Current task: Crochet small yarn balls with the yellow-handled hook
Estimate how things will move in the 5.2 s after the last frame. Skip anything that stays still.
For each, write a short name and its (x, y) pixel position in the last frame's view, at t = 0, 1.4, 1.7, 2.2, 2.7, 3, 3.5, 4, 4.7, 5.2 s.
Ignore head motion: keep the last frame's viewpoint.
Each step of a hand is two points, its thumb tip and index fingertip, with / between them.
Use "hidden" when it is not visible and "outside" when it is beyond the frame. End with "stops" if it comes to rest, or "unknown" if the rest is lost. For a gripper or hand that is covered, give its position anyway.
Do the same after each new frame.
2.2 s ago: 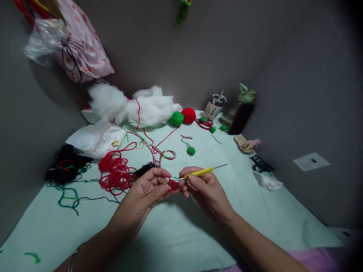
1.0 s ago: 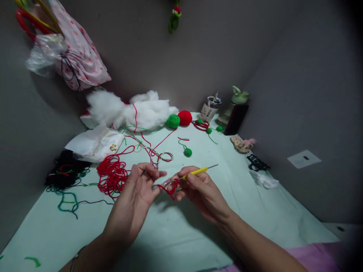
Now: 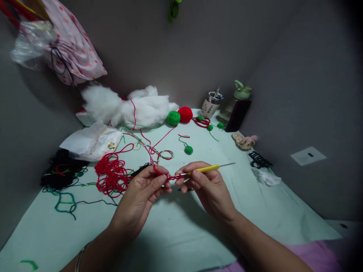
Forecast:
yellow-handled crochet hook: (204, 170) (198, 178) (198, 179) (194, 182) (191, 175) (194, 171) (189, 174) (187, 178) (190, 174) (198, 173)
small red yarn crochet piece: (171, 178) (166, 183) (167, 184) (167, 188) (169, 190) (171, 187) (171, 194) (174, 205) (178, 196) (173, 186)
left hand: (171, 174)/(166, 172) (172, 183)/(163, 159) (175, 186)/(158, 158) (177, 190)/(155, 157) (149, 165)/(159, 158) (164, 175)/(164, 170) (159, 173)/(161, 170) (143, 157)/(149, 155) (126, 156)/(147, 177) (173, 193)/(171, 166)
right hand: (192, 171)/(186, 170) (179, 180)/(173, 178) (180, 182)/(172, 180) (174, 188)/(171, 186) (183, 180)/(178, 183) (184, 175)/(180, 177) (181, 181)/(176, 182) (178, 187)/(173, 190) (181, 178)/(176, 181) (183, 177)/(178, 175)

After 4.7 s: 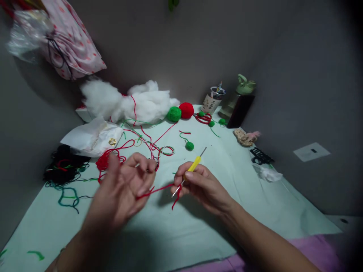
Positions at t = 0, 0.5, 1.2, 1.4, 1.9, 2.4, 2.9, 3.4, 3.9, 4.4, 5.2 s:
yellow-handled crochet hook: (191, 169) (199, 168) (203, 184) (203, 184) (204, 184) (204, 191) (204, 168) (202, 175) (189, 213) (190, 211) (198, 215)
small red yarn crochet piece: (179, 190) (174, 181) (167, 179) (167, 179) (173, 182) (168, 184) (166, 185) (166, 180) (166, 184) (167, 183) (168, 181)
left hand: (126, 151)/(148, 172) (174, 187)/(171, 161) (171, 180)/(165, 162) (171, 179)/(165, 161) (173, 180)/(168, 160) (172, 180)/(172, 161) (169, 183)/(171, 168) (161, 172)/(170, 164) (172, 179)/(170, 161) (174, 180)/(170, 162) (170, 179)/(168, 161)
right hand: (182, 173)/(177, 176) (184, 172)/(179, 170) (179, 183)/(172, 181) (179, 183)/(173, 179) (181, 183)/(174, 176) (180, 185)/(170, 180) (191, 172)/(184, 173) (182, 177)/(175, 175) (177, 190)/(163, 183) (176, 187)/(164, 180) (179, 195)/(165, 188)

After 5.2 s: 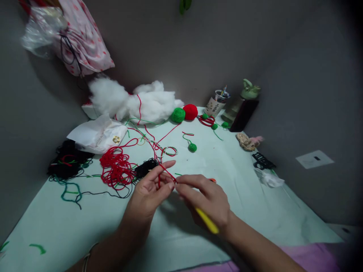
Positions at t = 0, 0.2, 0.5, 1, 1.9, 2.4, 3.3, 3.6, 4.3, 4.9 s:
yellow-handled crochet hook: (204, 217) (210, 211) (208, 178) (201, 211) (212, 194) (209, 204) (219, 175) (210, 181) (213, 170) (200, 196)
left hand: (176, 179)/(173, 162) (179, 181)/(179, 166) (180, 182)/(177, 166) (179, 179)/(177, 167) (179, 179)/(177, 164) (181, 181)/(174, 161) (178, 179)/(176, 163) (179, 181)/(177, 165) (176, 178)/(172, 164) (178, 182)/(172, 159)
right hand: (185, 195)/(171, 188) (187, 191)/(174, 185) (189, 179)/(181, 178) (182, 193)/(171, 185) (190, 185)/(179, 179) (186, 189)/(176, 180) (200, 178)/(189, 178) (187, 182)/(179, 178) (196, 173)/(186, 174) (184, 184)/(174, 181)

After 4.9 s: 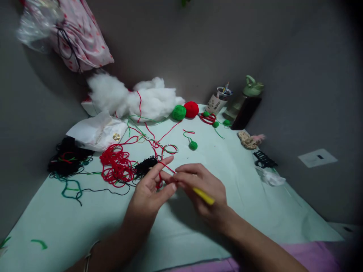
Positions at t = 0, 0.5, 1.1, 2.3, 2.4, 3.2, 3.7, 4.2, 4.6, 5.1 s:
yellow-handled crochet hook: (201, 194) (217, 178) (213, 175) (213, 181) (215, 178) (211, 176) (209, 178) (215, 176) (209, 174) (212, 164)
right hand: (184, 182)/(174, 178) (195, 177)/(184, 176) (193, 176)/(184, 175) (191, 179)/(181, 176) (193, 177)/(184, 174) (192, 177)/(186, 174) (191, 179)/(183, 177) (194, 176)/(186, 176) (192, 176)/(184, 175) (201, 168)/(190, 172)

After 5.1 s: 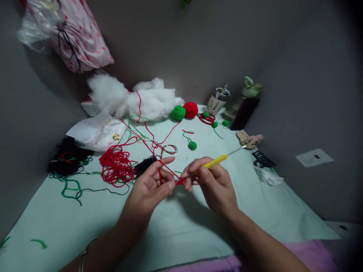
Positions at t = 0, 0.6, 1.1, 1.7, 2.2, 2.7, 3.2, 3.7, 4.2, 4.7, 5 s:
yellow-handled crochet hook: (212, 163) (218, 170) (192, 212) (215, 168) (221, 169) (217, 180) (196, 213) (214, 180) (211, 179) (217, 206) (216, 216)
small red yarn crochet piece: (179, 181) (178, 181) (172, 182) (174, 177) (172, 173) (180, 179) (178, 181) (179, 178) (178, 183) stops
left hand: (177, 177)/(173, 159) (177, 177)/(175, 160) (180, 180)/(180, 164) (174, 173)/(172, 161) (172, 171)/(174, 160) (181, 179)/(181, 164) (180, 178)/(181, 164) (181, 179)/(177, 163) (185, 184)/(184, 166) (182, 182)/(180, 165) (182, 181)/(181, 165)
right hand: (201, 167)/(191, 172) (200, 175)/(190, 175) (179, 193)/(167, 186) (200, 171)/(191, 171) (202, 167)/(195, 167) (194, 179)/(186, 175) (183, 188)/(171, 187) (191, 180)/(183, 180) (191, 178)/(183, 178) (187, 193)/(176, 187) (186, 194)/(175, 186)

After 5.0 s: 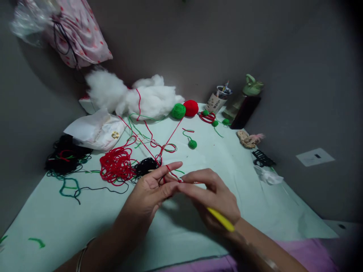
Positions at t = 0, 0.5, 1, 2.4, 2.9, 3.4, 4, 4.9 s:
yellow-handled crochet hook: (217, 216) (221, 178) (224, 178) (219, 167) (219, 175) (219, 187) (203, 213) hidden
small red yarn crochet piece: (179, 181) (173, 176) (177, 178) (173, 175) (172, 177) (172, 178) (178, 182) hidden
left hand: (182, 180)/(181, 164) (172, 170)/(172, 161) (179, 175)/(176, 160) (172, 173)/(168, 155) (174, 174)/(169, 155) (176, 175)/(169, 156) (182, 181)/(180, 162) outside
right hand: (186, 193)/(175, 185) (199, 176)/(192, 174) (202, 175)/(195, 174) (201, 168)/(195, 167) (198, 176)/(190, 174) (192, 182)/(184, 182) (182, 192)/(170, 187) unknown

